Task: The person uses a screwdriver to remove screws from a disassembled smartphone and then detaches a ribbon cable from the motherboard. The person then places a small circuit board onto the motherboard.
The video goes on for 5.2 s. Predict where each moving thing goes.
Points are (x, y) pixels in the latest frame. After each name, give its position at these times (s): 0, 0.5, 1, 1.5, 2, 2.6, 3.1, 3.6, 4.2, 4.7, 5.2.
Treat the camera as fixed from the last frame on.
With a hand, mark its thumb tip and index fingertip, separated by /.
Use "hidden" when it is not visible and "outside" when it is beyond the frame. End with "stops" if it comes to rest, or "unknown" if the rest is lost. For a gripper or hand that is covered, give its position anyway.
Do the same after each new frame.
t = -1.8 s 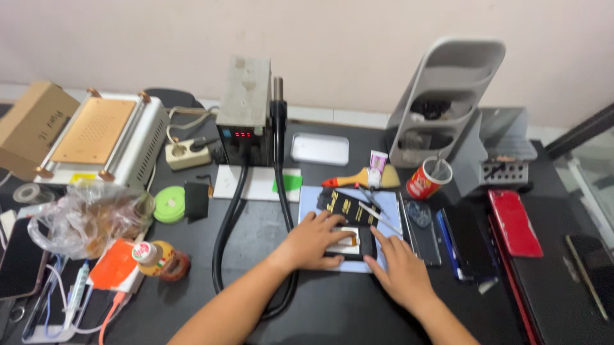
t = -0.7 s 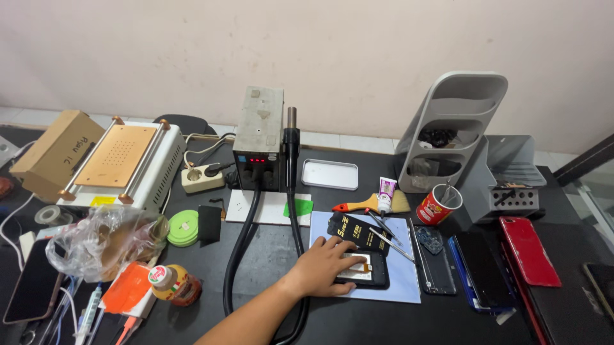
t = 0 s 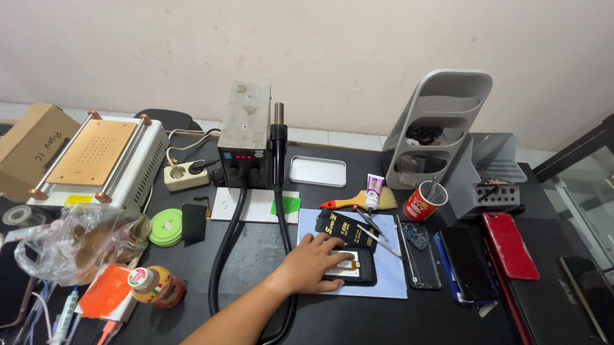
disassembled smartphone with orange ribbon cable: (343, 266) (343, 266) (343, 266) (343, 266) (343, 266) (343, 266) (348, 269) (345, 266) (354, 252) stops
left hand: (339, 285)/(350, 258) (343, 288)/(348, 249) (345, 292)/(349, 252) (348, 291)/(346, 253) (344, 293)/(345, 257) (346, 295)/(348, 255) (349, 290)/(346, 252) (350, 286)/(342, 246) (349, 263)/(324, 221) (341, 260)/(332, 240) (340, 261)/(331, 241)
right hand: (407, 306)/(411, 302) (381, 268)/(385, 260) (366, 281)/(369, 266) (371, 285)/(370, 259) (375, 289)/(372, 261) (374, 296)/(371, 256) (372, 287)/(374, 245) (376, 272)/(371, 256) (387, 264)/(380, 256) (380, 273)/(377, 259) (379, 272)/(377, 254)

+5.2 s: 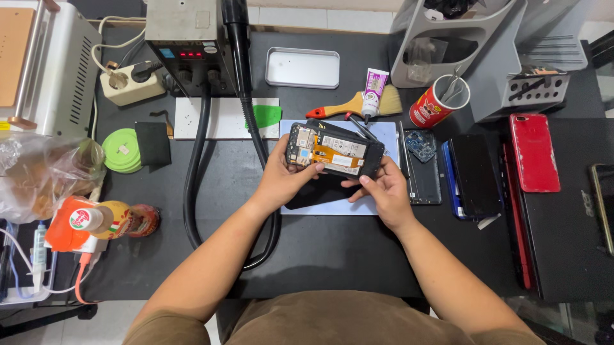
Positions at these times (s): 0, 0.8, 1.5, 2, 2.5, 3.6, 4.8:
disassembled smartphone with orange ribbon cable: (335, 152) (373, 163) (341, 169) (339, 170) (339, 171) (332, 176) (332, 174)
left hand: (320, 165)/(310, 141) (339, 196)/(311, 127) (339, 206)/(335, 146) (333, 194)/(333, 150) (335, 195)/(332, 151) (207, 22)/(202, 19) (204, 20)/(200, 16)
right hand: (364, 176)/(364, 156) (413, 163)/(400, 146) (370, 170)/(367, 151) (367, 168)/(368, 148) (365, 167)/(375, 152) (363, 159)/(371, 154) (361, 158)/(369, 149)

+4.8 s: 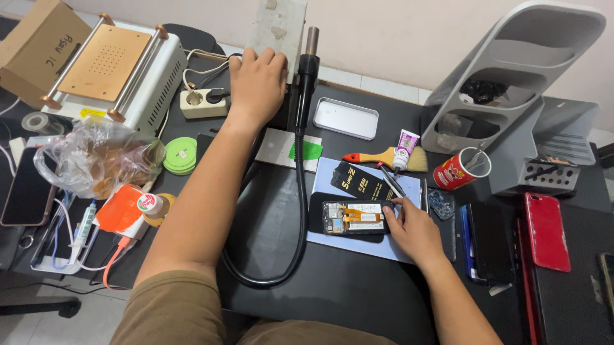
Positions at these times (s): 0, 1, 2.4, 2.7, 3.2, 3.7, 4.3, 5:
left hand: (283, 70)/(280, 66) (371, 237)/(368, 194) (366, 237)/(376, 198) (365, 238)/(375, 197) (362, 238)/(376, 195) (363, 239)/(379, 210) (359, 242)/(376, 203) (359, 245)/(375, 206)
right hand: (386, 209)/(393, 203) (385, 219)/(395, 202) (370, 242)/(377, 205) (369, 243)/(379, 203) (391, 245)/(406, 204) (380, 248)/(395, 206) (382, 252)/(396, 211) (403, 196)/(408, 186)

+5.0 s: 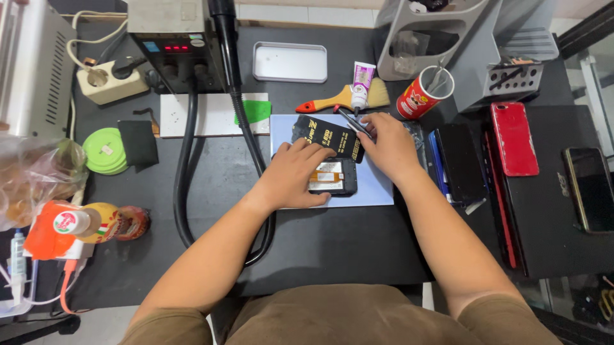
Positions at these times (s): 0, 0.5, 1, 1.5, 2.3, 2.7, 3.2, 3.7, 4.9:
black precision screwdriver with red cap: (354, 122) (356, 122) (368, 125) (387, 127) (367, 140) (365, 142) (364, 142) (377, 139) (337, 146)
left hand: (325, 198)/(331, 155) (324, 197)/(330, 154) (331, 197)/(329, 155) (333, 174)/(326, 148) (334, 162)/(327, 151) (332, 159)/(327, 154) (331, 157)/(325, 155) (328, 154)/(325, 151) (324, 155)/(326, 147)
right hand: (359, 135)/(363, 123) (364, 133)/(364, 122) (377, 138)/(373, 131) (372, 139)/(377, 130) (354, 144)/(354, 127) (351, 147)/(351, 131) (351, 147)/(350, 132) (369, 141)/(371, 121) (353, 144)/(360, 135)

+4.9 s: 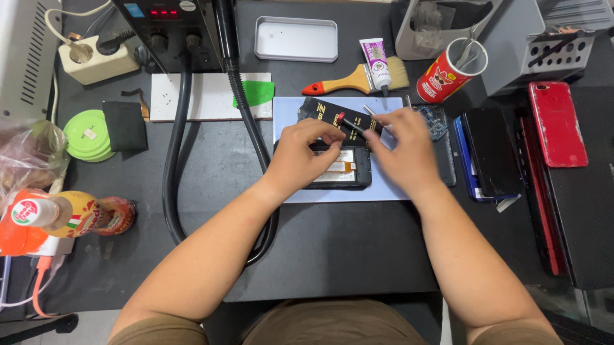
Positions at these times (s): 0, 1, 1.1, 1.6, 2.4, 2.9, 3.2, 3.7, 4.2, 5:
silver metal tweezers: (409, 102) (412, 121) (413, 119) (353, 147) (371, 117) (373, 117) (367, 112) (356, 109) (336, 106) (368, 129)
left hand: (338, 145)/(340, 136) (339, 145)/(339, 134) (340, 146)/(341, 135) (352, 169)/(362, 157) (349, 147)/(340, 125) (350, 149)/(341, 132) (349, 154)/(335, 138) (347, 141)/(338, 121) (332, 125)/(336, 100) (348, 143)/(352, 129)
right hand: (372, 133)/(379, 122) (424, 138)/(426, 131) (426, 132)/(426, 127) (373, 152)/(368, 143) (355, 152)/(354, 143) (360, 151)/(360, 144) (360, 158)/(360, 150) (390, 145)/(387, 149) (419, 118)/(411, 129) (416, 119)/(406, 125)

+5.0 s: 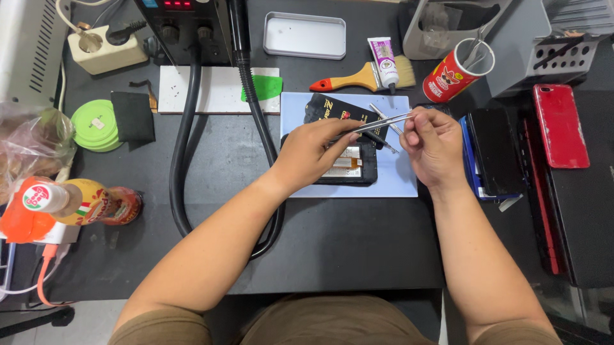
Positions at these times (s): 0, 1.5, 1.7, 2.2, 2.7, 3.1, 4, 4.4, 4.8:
black precision screwdriver with red cap: (373, 137) (373, 137) (373, 137) (373, 137) (373, 137) (369, 133) (432, 104) (430, 110) (417, 122)
silver metal tweezers: (378, 124) (375, 132) (376, 132) (375, 136) (369, 126) (362, 118) (350, 146) (351, 151) (351, 153)
left hand: (355, 138)/(359, 125) (352, 140)/(355, 135) (353, 140)/(355, 136) (354, 141)/(358, 139) (347, 133)/(347, 134) (339, 128)/(337, 127) (330, 146)/(333, 144) (330, 150)/(335, 147) (329, 152)/(334, 149)
right hand: (422, 116)/(412, 122) (409, 125)/(411, 121) (409, 128)/(408, 122) (407, 131)/(409, 125) (407, 130)/(413, 115) (377, 145)/(380, 134) (409, 116)/(449, 91) (404, 123)/(454, 91) (395, 139)/(432, 104)

